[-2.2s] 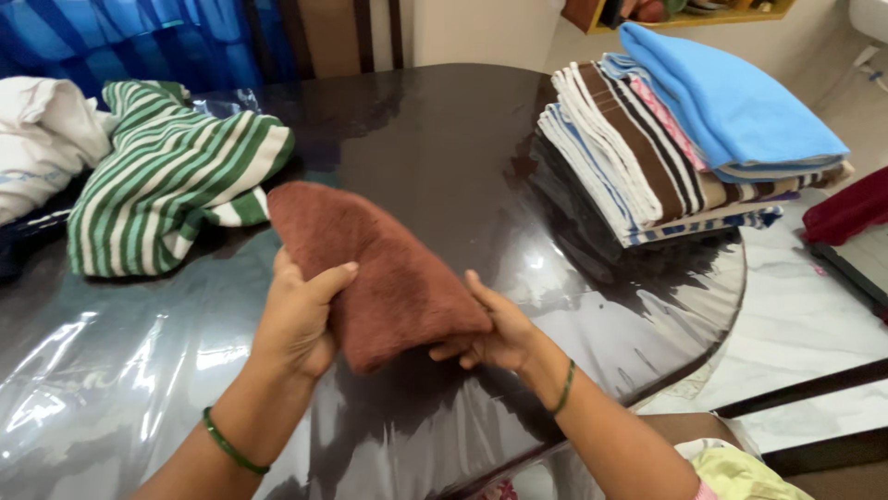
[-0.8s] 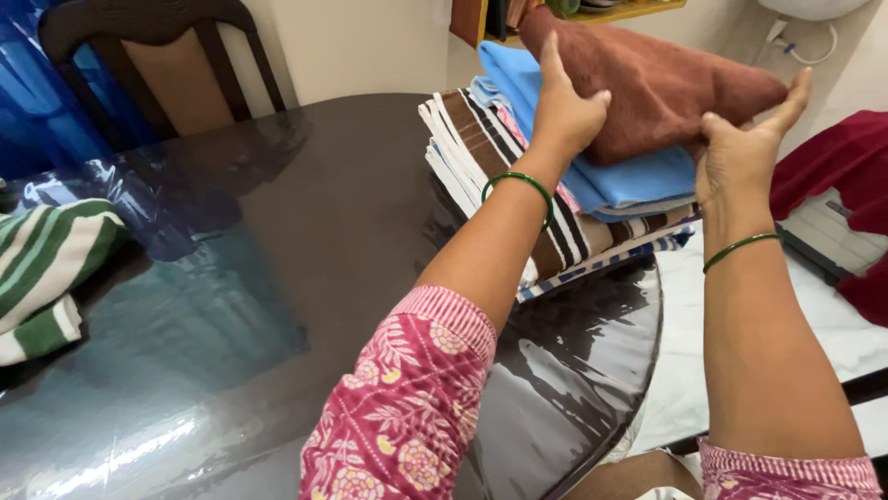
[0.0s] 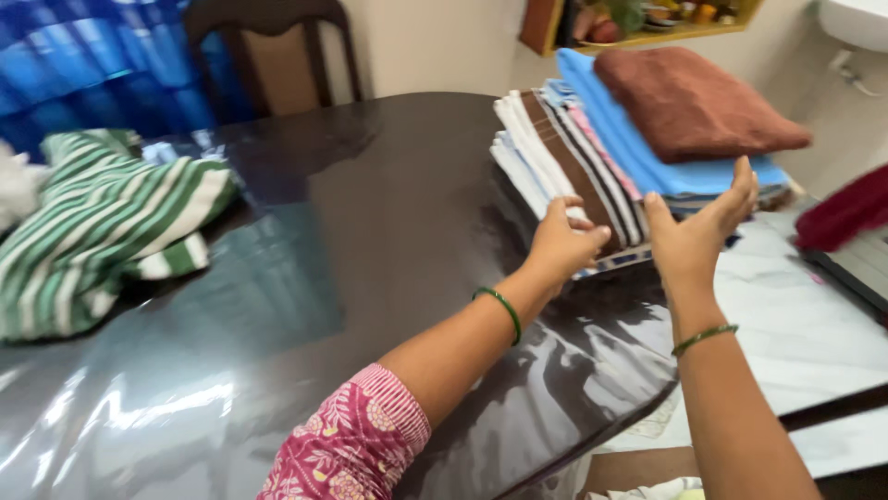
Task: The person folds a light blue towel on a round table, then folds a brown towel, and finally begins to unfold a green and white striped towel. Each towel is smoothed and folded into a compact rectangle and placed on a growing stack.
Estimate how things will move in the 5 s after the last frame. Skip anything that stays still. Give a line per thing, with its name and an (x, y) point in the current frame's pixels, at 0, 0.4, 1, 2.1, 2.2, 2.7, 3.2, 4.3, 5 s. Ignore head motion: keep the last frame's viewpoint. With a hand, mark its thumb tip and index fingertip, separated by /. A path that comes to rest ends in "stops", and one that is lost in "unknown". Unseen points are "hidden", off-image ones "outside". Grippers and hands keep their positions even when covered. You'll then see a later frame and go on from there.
green and white striped towel: (104, 229) (104, 229) (104, 229) (123, 241) (128, 243) (137, 239) (81, 248) (227, 274) (251, 249)
left hand: (606, 232)/(580, 202) (457, 285)/(454, 269) (157, 366)/(149, 354) (75, 369)/(66, 337) (69, 354)/(61, 328) (52, 360)/(48, 329) (67, 359)/(12, 327) (89, 351)/(95, 329) (61, 360)/(43, 326)
right hand: (649, 198)/(742, 165) (451, 276)/(453, 241) (183, 382)/(178, 347) (93, 351)/(108, 357) (99, 292)/(108, 297) (163, 298)/(199, 247) (13, 331)/outside (268, 209)/(250, 191) (242, 204)/(251, 176)

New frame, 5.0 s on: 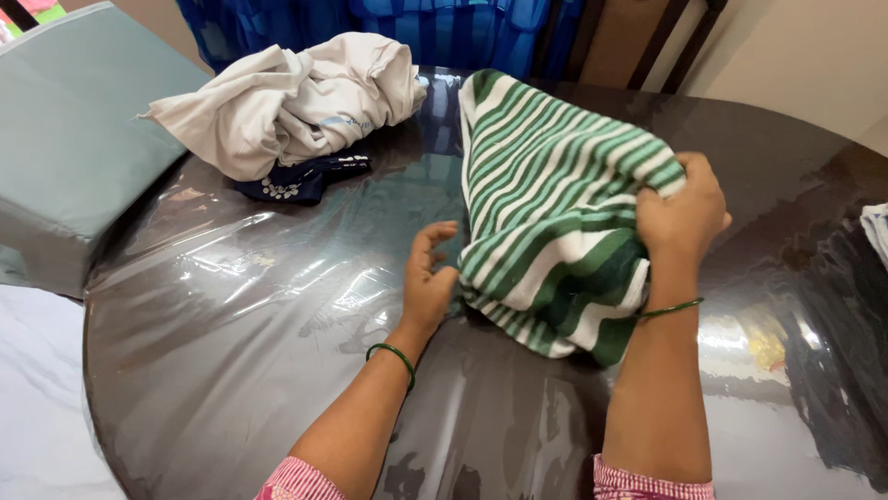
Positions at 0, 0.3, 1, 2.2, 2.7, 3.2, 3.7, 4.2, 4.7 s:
green and white striped towel: (558, 215) (487, 234) (499, 231) (556, 293) (555, 296) (606, 282) (598, 284) (578, 282) (583, 296)
left hand: (452, 266)/(451, 232) (399, 243)/(399, 214) (435, 241)/(423, 235) (524, 281)/(513, 223) (472, 252)/(472, 253) (504, 286)/(503, 265) (541, 297)/(532, 246) (428, 228)/(425, 230) (540, 303)/(517, 239)
right hand: (647, 189)/(670, 164) (532, 197)/(513, 177) (633, 184)/(631, 185) (569, 324)/(557, 287) (599, 324)/(608, 299) (682, 317)/(672, 283) (575, 362)/(577, 312) (699, 334)/(715, 338) (585, 353)/(565, 319)

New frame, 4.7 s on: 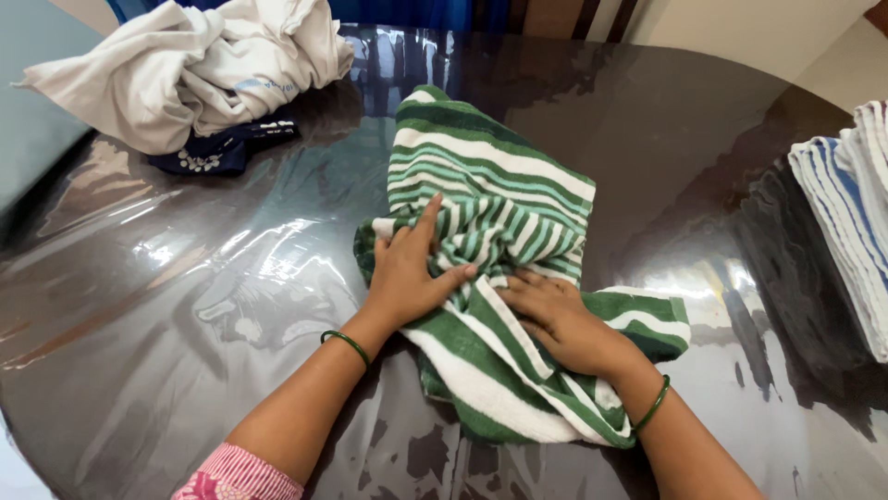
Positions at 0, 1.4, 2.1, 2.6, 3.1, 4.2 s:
green and white striped towel: (499, 264) (516, 268) (504, 268) (487, 268) (523, 275) (486, 275)
left hand: (468, 275)/(442, 212) (469, 310)/(474, 260) (374, 241)/(371, 234) (453, 296)/(422, 228) (415, 264)/(410, 249) (303, 219)/(300, 215)
right hand: (516, 321)/(495, 288) (559, 299)/(588, 255) (646, 306)/(658, 301) (509, 339)/(513, 290) (763, 247)/(737, 249) (771, 252)/(763, 242)

